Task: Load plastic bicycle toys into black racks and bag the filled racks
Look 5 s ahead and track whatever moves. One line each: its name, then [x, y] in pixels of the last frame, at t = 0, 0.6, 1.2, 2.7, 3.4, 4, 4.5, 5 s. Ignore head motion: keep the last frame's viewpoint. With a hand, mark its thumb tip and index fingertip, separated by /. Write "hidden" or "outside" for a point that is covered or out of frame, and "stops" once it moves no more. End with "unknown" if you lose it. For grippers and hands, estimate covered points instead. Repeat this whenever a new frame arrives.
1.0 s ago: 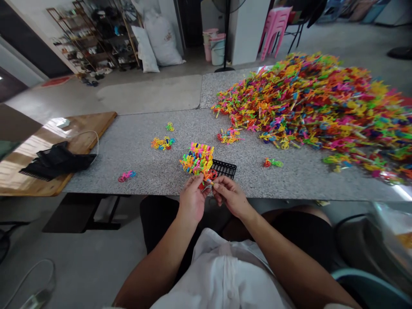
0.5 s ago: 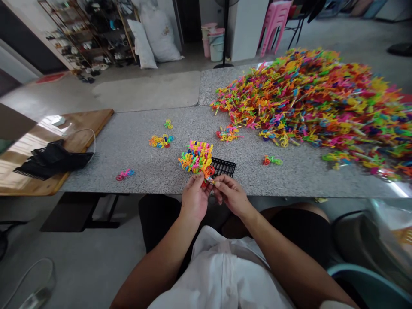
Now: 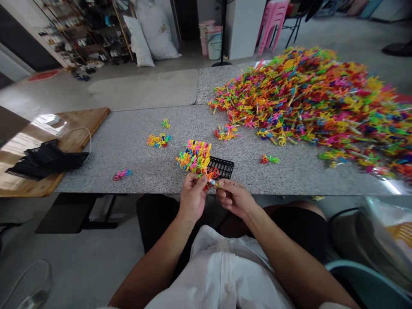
green and red plastic bicycle toy: [270, 160] [270, 160] [270, 160] [270, 160] [270, 160] [266, 158] [253, 154] [204, 130]
left hand: [208, 177]/[199, 181] [208, 179]/[200, 182] [212, 184]/[205, 186] [180, 170]/[177, 164] [183, 168]/[180, 164] [185, 163]/[183, 161] [184, 163]/[182, 163] [181, 164]/[180, 165]
right hand: [219, 183]/[221, 188] [223, 182]/[224, 190] [225, 177]/[224, 185] [212, 157]/[212, 159] [211, 158]/[210, 158] [275, 160]/[270, 159] [258, 160]/[257, 162] [211, 131]/[212, 128]

